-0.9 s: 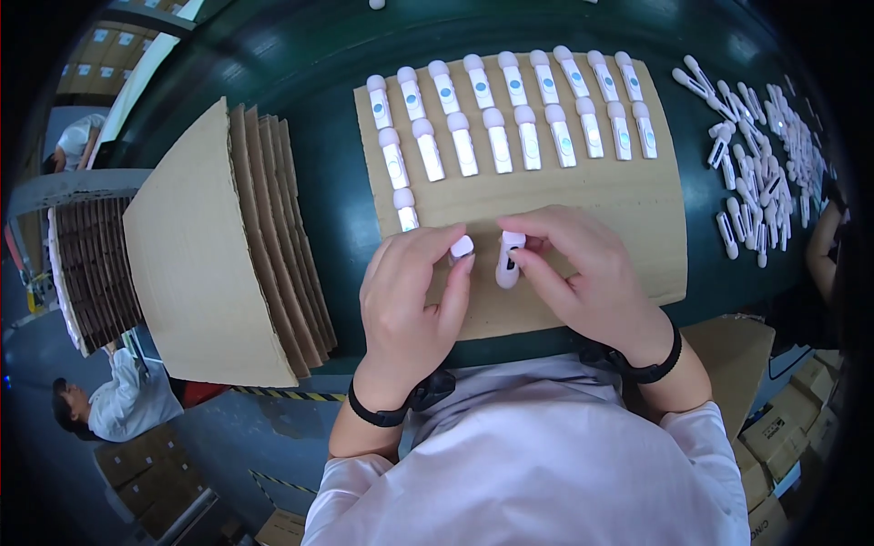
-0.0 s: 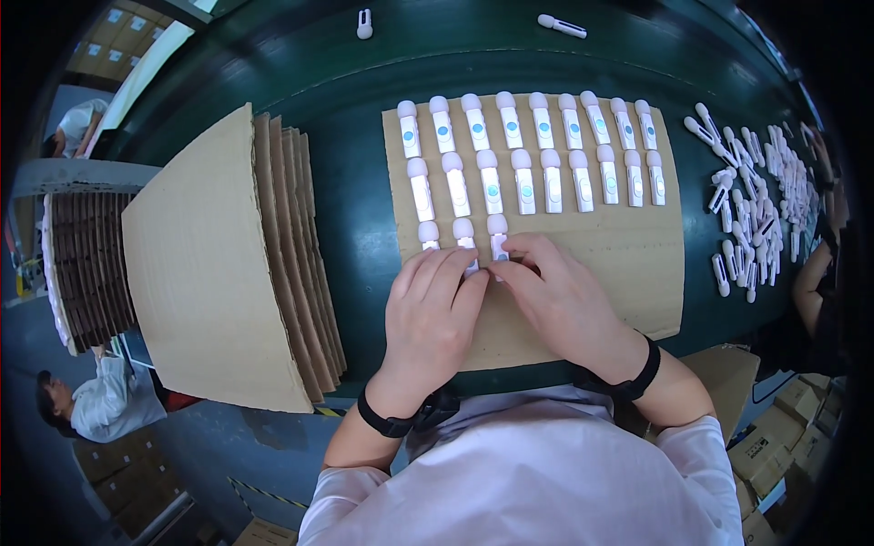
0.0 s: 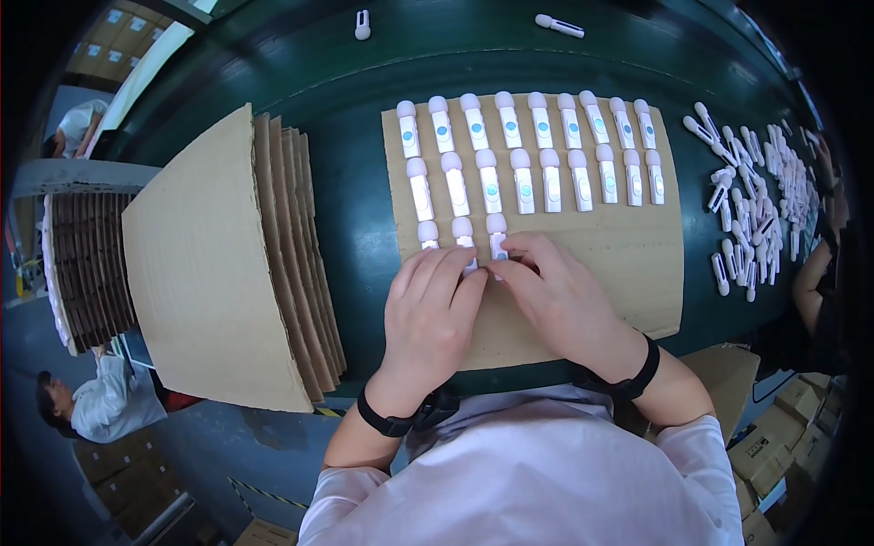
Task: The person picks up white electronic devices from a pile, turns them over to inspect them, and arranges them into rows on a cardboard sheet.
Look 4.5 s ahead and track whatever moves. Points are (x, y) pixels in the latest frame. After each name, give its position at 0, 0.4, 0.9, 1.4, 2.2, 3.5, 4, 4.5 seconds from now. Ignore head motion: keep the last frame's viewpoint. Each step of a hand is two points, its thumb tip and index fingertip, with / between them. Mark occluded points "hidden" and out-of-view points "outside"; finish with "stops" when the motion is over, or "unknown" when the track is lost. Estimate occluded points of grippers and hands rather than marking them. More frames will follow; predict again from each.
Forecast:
white wand-shaped device: (362, 25) (362, 25) hidden hidden (533, 266) (519, 332) (554, 323) (544, 246)
white wand-shaped device: (559, 26) (559, 26) (523, 21) (499, 28) (656, 281) (624, 336) (600, 337) (585, 255)
left hand: (474, 291)/(480, 277) (477, 214)/(471, 195) outside/(344, 1) (319, 42)/(313, 46) (543, 273)/(534, 231) (519, 343)/(522, 316) (541, 329)/(550, 307) (541, 297)/(552, 273)
right hand: (514, 288)/(501, 269) (561, 237)/(552, 208) (537, 30)/(533, 14) (517, 39)/(515, 29) (647, 271)/(643, 245) (601, 335)/(613, 308) (575, 326)/(574, 308) (583, 280)/(583, 268)

